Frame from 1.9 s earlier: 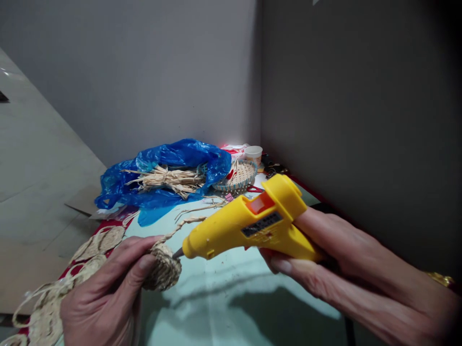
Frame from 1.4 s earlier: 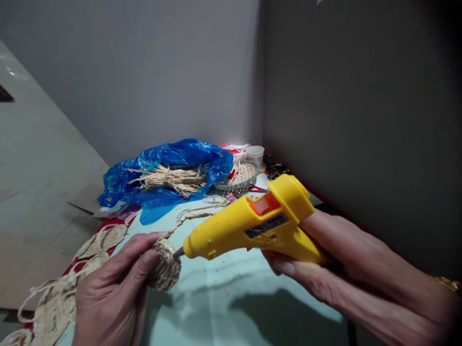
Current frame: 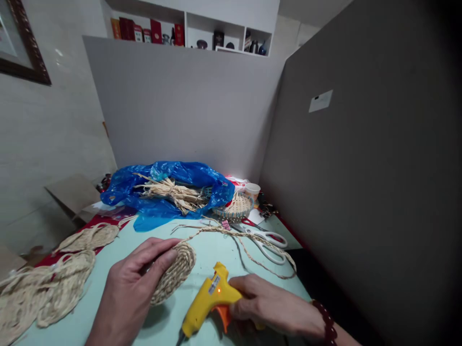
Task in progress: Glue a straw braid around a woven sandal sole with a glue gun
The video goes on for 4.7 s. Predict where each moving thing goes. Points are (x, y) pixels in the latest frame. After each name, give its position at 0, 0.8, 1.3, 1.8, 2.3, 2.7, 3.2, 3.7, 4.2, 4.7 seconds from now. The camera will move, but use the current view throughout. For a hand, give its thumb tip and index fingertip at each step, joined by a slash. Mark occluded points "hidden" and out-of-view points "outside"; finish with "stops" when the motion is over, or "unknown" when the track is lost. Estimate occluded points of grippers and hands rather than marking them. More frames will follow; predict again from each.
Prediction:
yellow hot glue gun: (213, 296) (225, 289) stops
woven straw sandal sole: (173, 272) (206, 301) (202, 301) (201, 297) (200, 296) (199, 295) (202, 302) (203, 314) (209, 320) (210, 323)
straw braid strand: (242, 235) (245, 249) (246, 251) (245, 249) (246, 249) (255, 263) (259, 262) (263, 265) stops
left hand: (178, 250)/(178, 244) (207, 284)/(213, 277) (200, 281)/(203, 275) (199, 278)/(200, 273) (199, 275)/(199, 272) (200, 273)/(199, 271) (206, 276)/(208, 267) (209, 276)/(208, 267) (209, 282)/(204, 266) (207, 280)/(201, 267)
right hand: (233, 315)/(238, 316) (239, 275)/(226, 274) (236, 280)/(223, 278) (234, 284)/(221, 276) (234, 287)/(221, 274) (228, 289)/(220, 281) (225, 286)/(218, 276) (229, 282)/(218, 287) (227, 285)/(217, 283) (221, 287)/(210, 282)

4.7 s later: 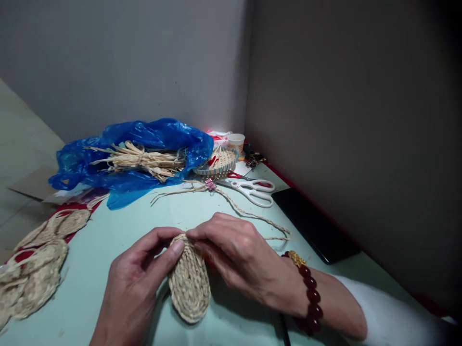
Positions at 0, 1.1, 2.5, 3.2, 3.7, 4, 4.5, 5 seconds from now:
woven straw sandal sole: (189, 280) (179, 275) (213, 228) (199, 253) (186, 266) (184, 272) (177, 272) (186, 262)
straw braid strand: (247, 214) (247, 218) (173, 194) (217, 195) (228, 212) (229, 212) (234, 221) (231, 214)
left hand: (183, 242)/(180, 229) (181, 233)/(176, 231) (126, 210)/(117, 229) (157, 215)/(173, 200) (187, 232)/(191, 224) (183, 231)/(182, 225) (181, 231)/(177, 226) (172, 227)/(180, 215)
right hand: (196, 246)/(183, 244) (193, 256)/(176, 243) (214, 206)/(213, 193) (204, 230)/(196, 214) (202, 245)/(183, 238) (205, 251)/(183, 250) (194, 263)/(179, 245) (198, 246)/(183, 250)

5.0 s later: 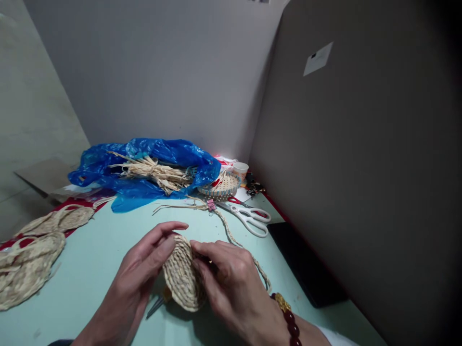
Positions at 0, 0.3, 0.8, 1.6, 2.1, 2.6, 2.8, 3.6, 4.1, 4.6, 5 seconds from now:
woven straw sandal sole: (183, 274) (186, 279) (169, 269) (160, 245) (163, 241) (179, 232) (181, 236) (181, 242) (183, 243) (187, 240) (187, 240)
straw braid strand: (230, 235) (226, 224) (199, 237) (203, 246) (193, 244) (205, 213) (203, 214) (206, 217) (209, 220) stops
left hand: (178, 238)/(184, 228) (186, 241)/(181, 248) (173, 230)/(167, 233) (154, 216)/(150, 219) (149, 217)/(144, 221) (162, 231)/(155, 228) (171, 235)/(170, 228) (176, 247)/(177, 232) (178, 249)/(177, 252) (186, 251)/(181, 240) (185, 251)/(179, 231)
right hand: (196, 261)/(182, 262) (202, 259)/(191, 241) (217, 241)/(213, 249) (210, 252)/(207, 268) (169, 285)/(191, 269) (193, 243)/(199, 249) (195, 244)/(196, 251) (193, 265)/(181, 260) (200, 253)/(196, 256) (206, 257)/(196, 261) (203, 254)/(197, 263)

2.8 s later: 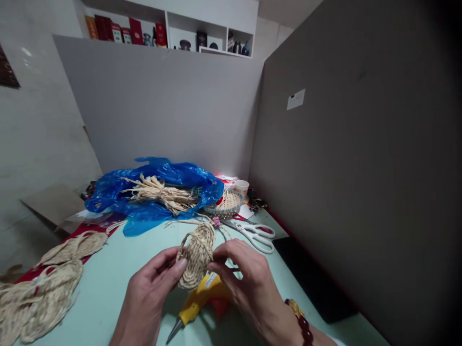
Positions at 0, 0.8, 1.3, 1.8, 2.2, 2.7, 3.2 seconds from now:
straw braid strand: (215, 234) (219, 236) (222, 239) stops
left hand: (188, 255)/(185, 248) (194, 266)/(193, 252) (198, 267)/(195, 271) (203, 270)/(196, 260) (202, 270)/(193, 251) (202, 264)/(188, 249) (203, 266)/(187, 258)
right hand: (211, 263)/(212, 269) (211, 282)/(200, 278) (218, 270)/(213, 274) (223, 273)/(214, 279) (219, 271)/(214, 281) (218, 273)/(216, 287) (217, 274)/(216, 286)

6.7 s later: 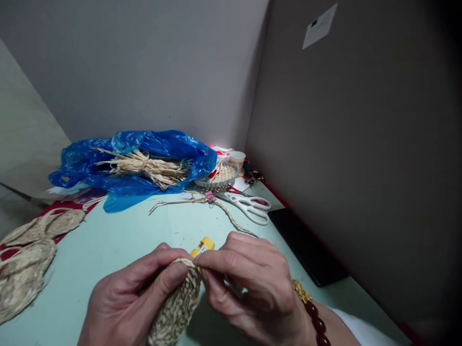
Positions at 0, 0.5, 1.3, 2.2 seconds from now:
yellow hot glue gun: (203, 249) (203, 249) (203, 249) (194, 267)
woven straw sandal sole: (175, 304) (173, 304) (175, 289) (119, 245)
straw braid strand: (237, 225) (255, 235) (204, 227) (185, 207)
right hand: (203, 268)/(191, 268) (191, 282)/(185, 278) (220, 230)/(205, 222) (220, 286)/(213, 274)

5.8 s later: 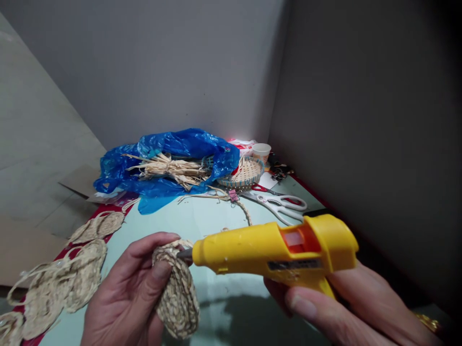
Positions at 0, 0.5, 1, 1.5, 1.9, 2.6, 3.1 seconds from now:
woven straw sandal sole: (177, 290) (174, 289) (172, 288) (172, 287) (170, 287) (172, 283) (170, 283)
left hand: (182, 253)/(167, 235) (175, 248)/(161, 231) (167, 244)/(158, 229) (169, 246)/(155, 228) stops
right hand: (286, 283)/(270, 278) (277, 282)/(273, 282) (285, 293)/(270, 282) stops

